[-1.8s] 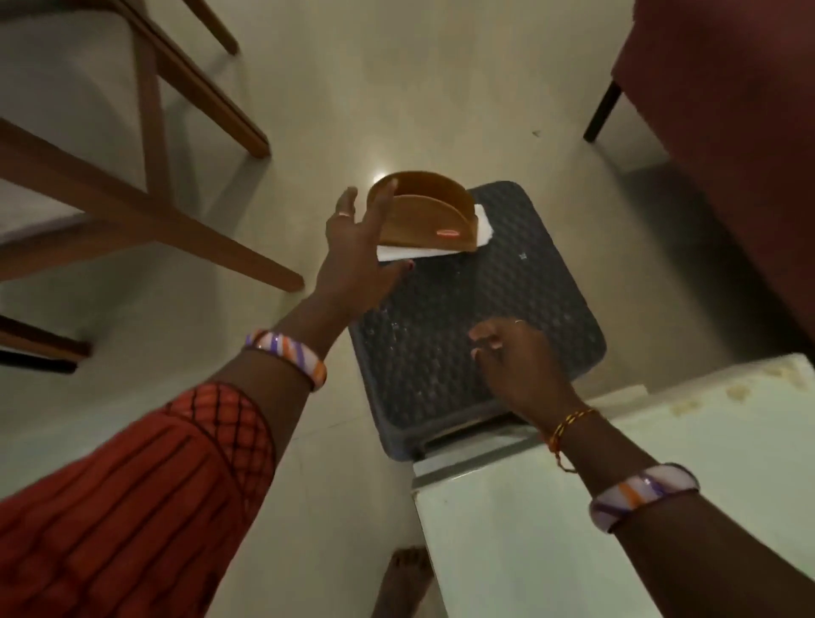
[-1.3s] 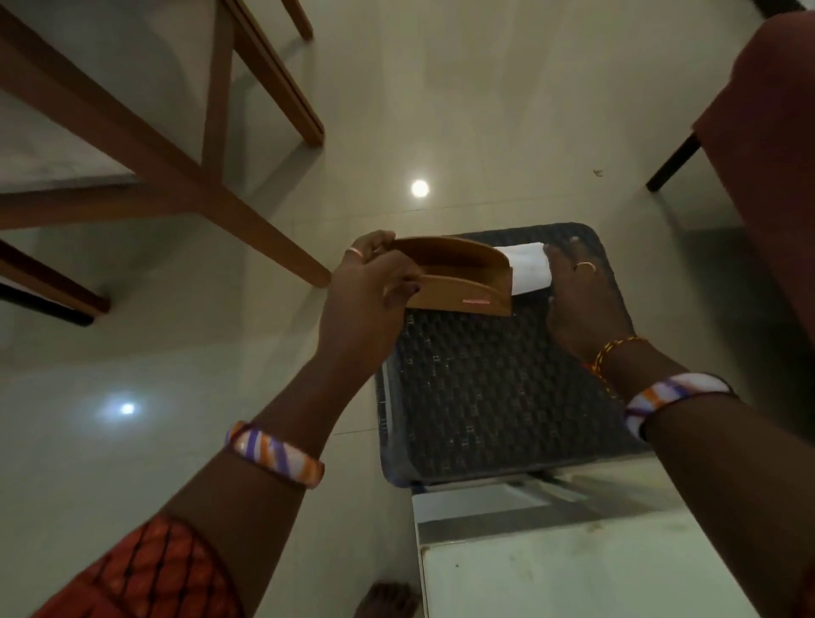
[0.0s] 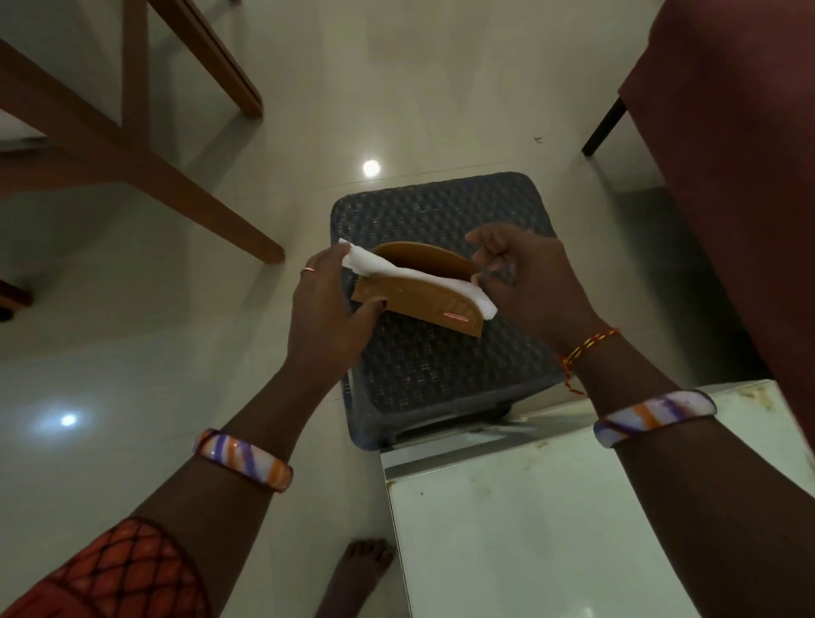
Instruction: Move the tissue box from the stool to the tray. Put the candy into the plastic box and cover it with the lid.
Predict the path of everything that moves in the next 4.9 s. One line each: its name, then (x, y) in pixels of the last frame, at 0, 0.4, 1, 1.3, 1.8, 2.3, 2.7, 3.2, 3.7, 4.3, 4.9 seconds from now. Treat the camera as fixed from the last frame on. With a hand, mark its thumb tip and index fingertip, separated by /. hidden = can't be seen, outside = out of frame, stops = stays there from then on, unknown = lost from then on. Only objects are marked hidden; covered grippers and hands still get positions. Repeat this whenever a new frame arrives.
brown wooden tissue holder: (420, 291) (427, 291) (430, 303) (498, 397) outside outside outside stops
white folded tissues: (420, 276) (427, 280) (446, 300) (504, 401) outside outside outside stops
left hand: (383, 294)/(349, 242) (404, 293)/(359, 233) (378, 260)/(381, 262) (459, 346)/(466, 338) outside outside outside outside unknown
right hand: (472, 274)/(467, 233) (499, 274)/(513, 281) (555, 319)/(507, 313) (647, 438)/(589, 416) outside outside outside outside unknown

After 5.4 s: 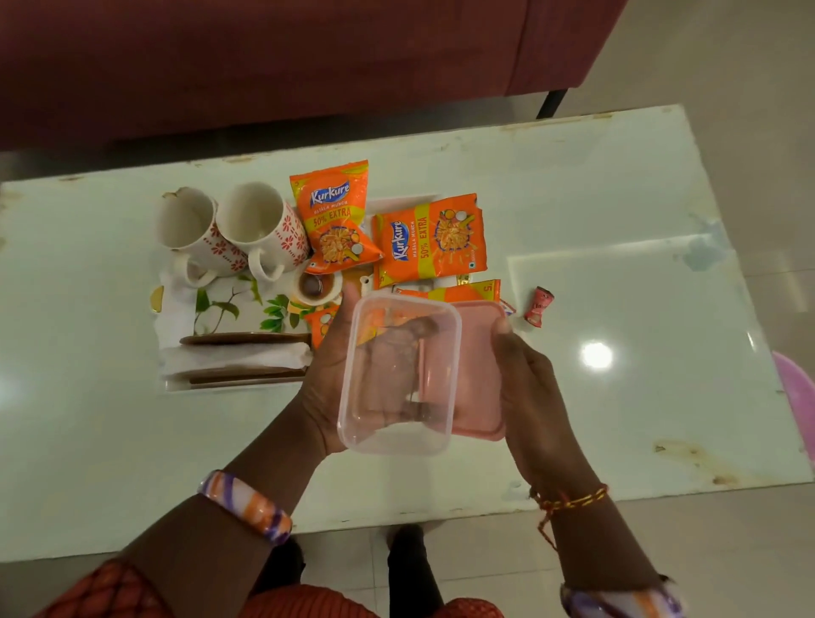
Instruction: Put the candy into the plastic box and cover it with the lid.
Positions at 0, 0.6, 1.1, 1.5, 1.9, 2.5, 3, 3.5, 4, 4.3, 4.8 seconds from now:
clear plastic box: (399, 373) (388, 348) (402, 338) (388, 348) (373, 346) (371, 342) (374, 338) (360, 349) (352, 347) (351, 349) (351, 341)
pink plastic lid: (466, 370) (443, 332) (457, 322) (449, 282) (455, 305) (423, 317) (401, 326) (427, 320) (382, 321) (368, 331) (352, 334)
small wrapped candies: (536, 306) (507, 346) (541, 357) (427, 336) (388, 330) (391, 329) (372, 328) (367, 330) (354, 338) hidden hidden
left hand: (348, 290)/(442, 312) (339, 281)/(412, 292) (350, 276)/(425, 284) (349, 283)/(431, 284) (345, 291)/(400, 297) (320, 291)/(397, 289) (315, 283)/(386, 279) (323, 299)/(403, 310) (312, 295)/(378, 281) (314, 293)/(379, 291) (316, 316)/(329, 306)
right hand: (493, 312)/(449, 325) (484, 382)/(496, 281) (534, 361)/(527, 346) (402, 336)/(379, 319) (365, 335)/(360, 299) (391, 298)/(373, 285) (431, 259)/(363, 261) (460, 321)/(444, 305) (364, 380)/(375, 319) (361, 396)/(362, 337) (352, 375)/(391, 282)

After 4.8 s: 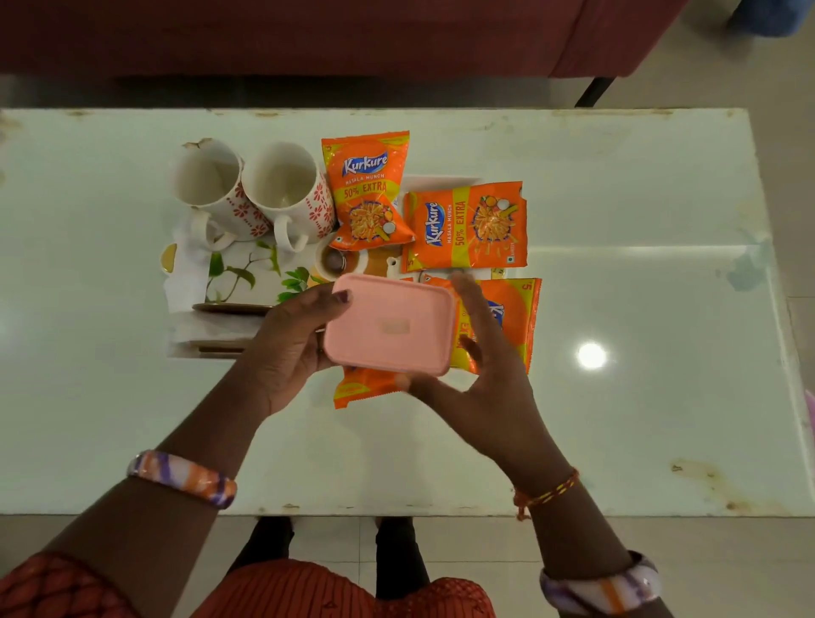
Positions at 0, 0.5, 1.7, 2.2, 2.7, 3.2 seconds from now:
clear plastic box: (388, 331) (396, 340) (439, 271) (361, 269) (362, 274) (350, 273)
pink plastic lid: (390, 324) (394, 360) (438, 265) (360, 262) (361, 269) (349, 267)
left hand: (352, 299)/(363, 288) (349, 266)/(358, 308) (371, 245)/(375, 255) (393, 356)/(384, 310) (383, 334)/(384, 299) (377, 318)/(380, 287)
right hand: (391, 370)/(439, 272) (470, 281)/(445, 275) (467, 234)/(467, 249) (384, 253)/(399, 245) (392, 245)/(404, 236) (426, 273)/(426, 266)

